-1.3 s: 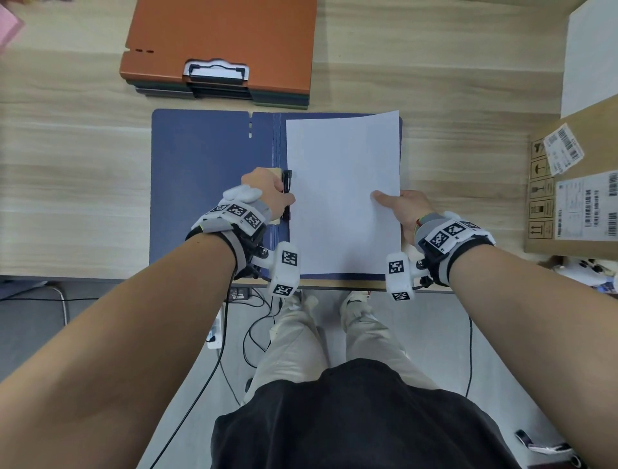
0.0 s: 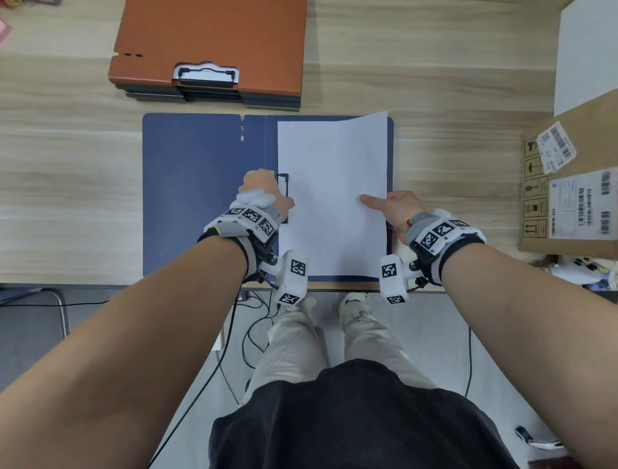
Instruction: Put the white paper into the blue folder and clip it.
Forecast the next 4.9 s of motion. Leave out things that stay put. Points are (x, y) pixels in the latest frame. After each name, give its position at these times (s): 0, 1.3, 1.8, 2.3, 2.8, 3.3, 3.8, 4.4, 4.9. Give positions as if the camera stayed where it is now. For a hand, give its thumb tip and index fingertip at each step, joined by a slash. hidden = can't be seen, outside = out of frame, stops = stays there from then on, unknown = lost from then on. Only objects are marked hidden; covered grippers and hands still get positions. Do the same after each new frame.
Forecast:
blue clip folder: (266, 195) (266, 195) (265, 197) (294, 195) (335, 195) (359, 195) (378, 177) (247, 60) (192, 73)
left hand: (283, 200)/(275, 194) (232, 192)/(171, 171) (177, 187)/(149, 213) (291, 155)/(273, 153) (320, 216)/(272, 200) (342, 202)/(304, 214) (361, 190)/(340, 190) (193, 52)/(189, 77) (81, 50)/(43, 78)
right hand: (354, 196)/(382, 203) (329, 194)/(337, 182) (305, 210)/(314, 181) (378, 254)/(380, 263) (393, 238)/(395, 263) (407, 254)/(433, 256) (418, 250)/(437, 245) (349, 91)/(337, 82) (268, 81)/(268, 79)

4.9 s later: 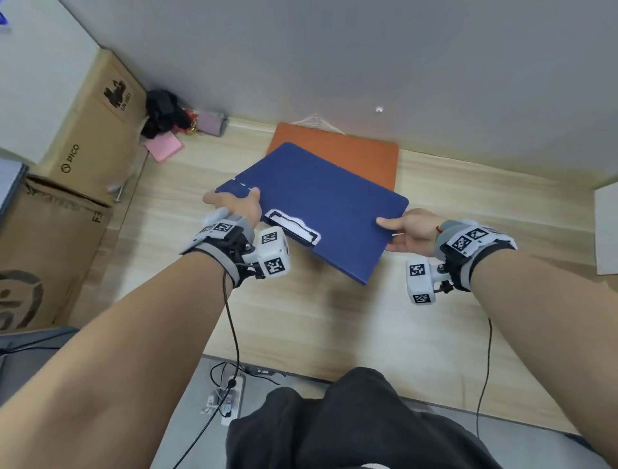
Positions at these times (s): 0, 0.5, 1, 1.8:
blue clip folder: (319, 206) (330, 181) (327, 171) (330, 172)
left hand: (253, 186)/(217, 196) (273, 178)/(242, 197) (279, 182)/(257, 188) (285, 184)/(261, 189)
right hand: (377, 223)/(374, 218) (387, 188)/(388, 186) (374, 182)/(393, 175) (375, 188)/(386, 193)

